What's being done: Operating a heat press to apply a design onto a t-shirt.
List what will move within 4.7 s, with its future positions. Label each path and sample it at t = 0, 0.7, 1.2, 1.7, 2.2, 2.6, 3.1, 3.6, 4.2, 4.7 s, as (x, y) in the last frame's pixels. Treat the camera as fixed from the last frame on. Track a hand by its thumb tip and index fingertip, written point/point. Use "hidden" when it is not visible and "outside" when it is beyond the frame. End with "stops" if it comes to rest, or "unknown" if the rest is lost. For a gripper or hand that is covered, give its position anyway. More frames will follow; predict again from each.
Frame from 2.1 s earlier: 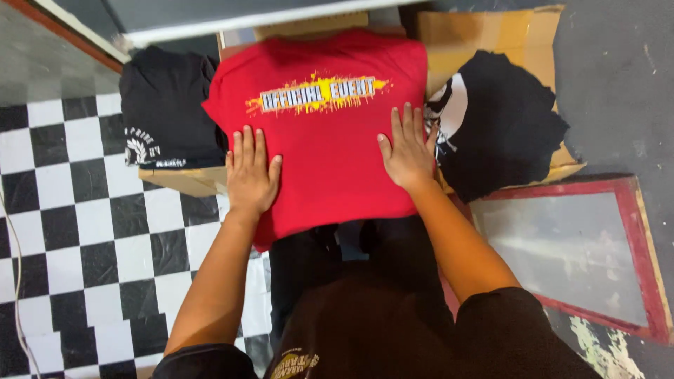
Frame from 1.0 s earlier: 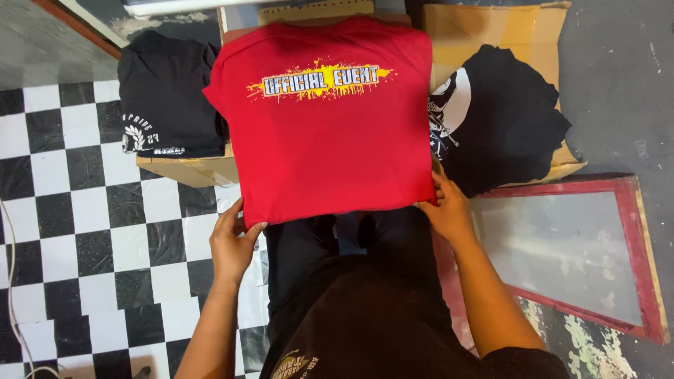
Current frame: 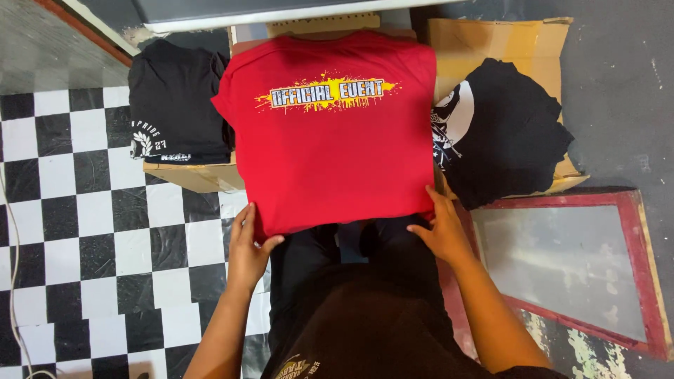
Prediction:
red printed t-shirt: (333, 135) (330, 95) (330, 99) (330, 100) (328, 100) (326, 101) (333, 87) (322, 21) hidden hidden
left hand: (278, 235)/(252, 204) (264, 183)/(242, 159) (264, 181)/(242, 158) (331, 182)/(319, 137) (272, 183)/(252, 159) (272, 181)/(250, 157) (284, 177)/(256, 143) (328, 157)/(320, 127) (311, 78)/(295, 71) outside
right hand: (410, 223)/(430, 185) (413, 163)/(425, 141) (412, 162)/(423, 139) (333, 190)/(336, 141) (408, 167)/(421, 143) (408, 163)/(422, 141) (404, 163)/(421, 131) (353, 149)/(364, 117) (359, 74)/(361, 42) outside

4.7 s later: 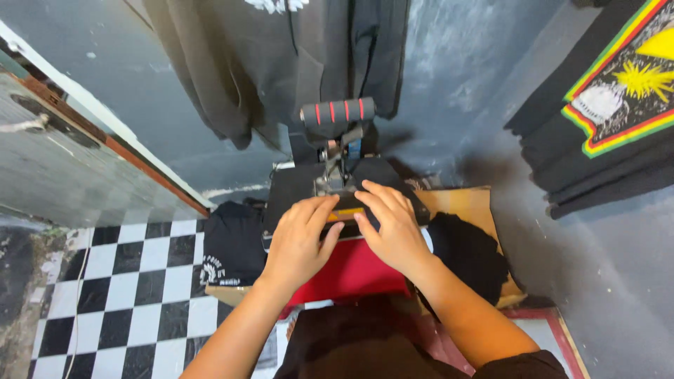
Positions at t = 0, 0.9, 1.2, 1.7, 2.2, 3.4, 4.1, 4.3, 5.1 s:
black heat press upper platen with lever handle: (339, 192) (338, 217) (339, 212) (339, 231) stops
left hand: (340, 227)/(333, 197) (332, 140)/(330, 106) (333, 146)/(330, 110) (342, 290)/(340, 279) (338, 296)/(339, 295) (343, 300)/(340, 289) stops
right hand: (358, 216)/(359, 194) (342, 139)/(341, 104) (345, 149)/(341, 112) (368, 282)/(357, 273) (358, 294)/(353, 290) (357, 294)/(356, 295) (356, 293)/(353, 293) (357, 293)/(354, 293) (356, 294)/(352, 287)

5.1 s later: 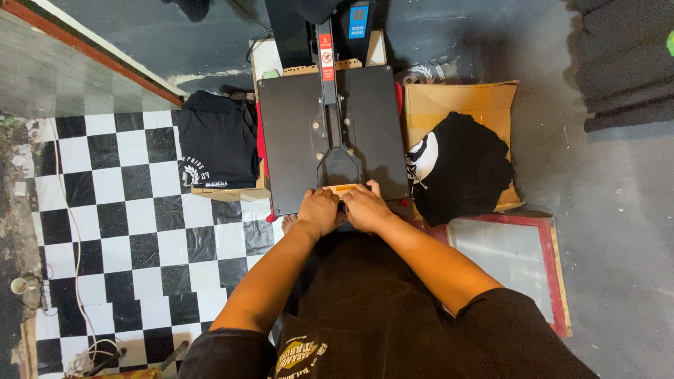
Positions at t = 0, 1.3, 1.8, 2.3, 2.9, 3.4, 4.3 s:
red printed t-shirt: (261, 137) (261, 137) (261, 137) (261, 137) (261, 137) (331, 168) (332, 207)
black heat press upper platen with lever handle: (333, 137) (321, 97) (334, 232) stops
left hand: (344, 215)/(333, 202) outside (285, 53)/outside (305, 204)/(291, 187) (325, 229)/(321, 221) (277, 233)/(266, 224) (278, 269)/(258, 259)
right hand: (352, 209)/(348, 201) outside (343, 39)/outside (353, 187)/(354, 176) (341, 223)/(338, 215) (390, 217)/(401, 206) (392, 257)/(409, 243)

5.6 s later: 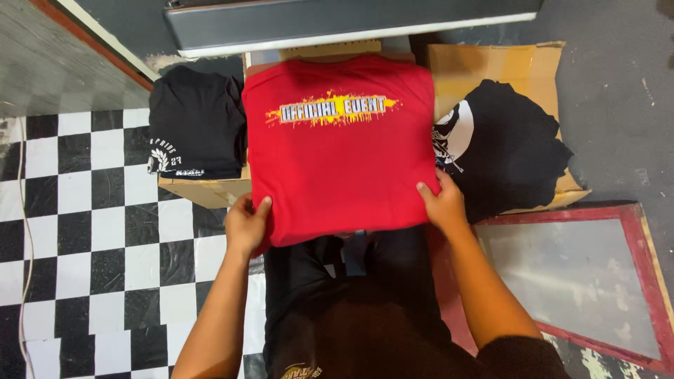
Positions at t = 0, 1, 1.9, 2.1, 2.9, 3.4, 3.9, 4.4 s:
red printed t-shirt: (341, 149) (338, 136) (282, 196) (276, 190) (291, 201) (303, 164) (286, 164) (208, 256)
left hand: (269, 199)/(260, 199) (227, 159)/(232, 159) (79, 185)/(54, 195) (104, 207)/(82, 188) (119, 192)/(106, 194) (295, 144)/(294, 141) (252, 156)/(262, 157) (154, 216)/(149, 190)
right hand: (420, 184)/(433, 168) (448, 133)/(451, 128) (453, 119)/(461, 109) (437, 148)/(442, 116) (456, 135)/(450, 132) (308, 146)/(312, 129) (282, 167)/(274, 147) (200, 217)/(182, 205)

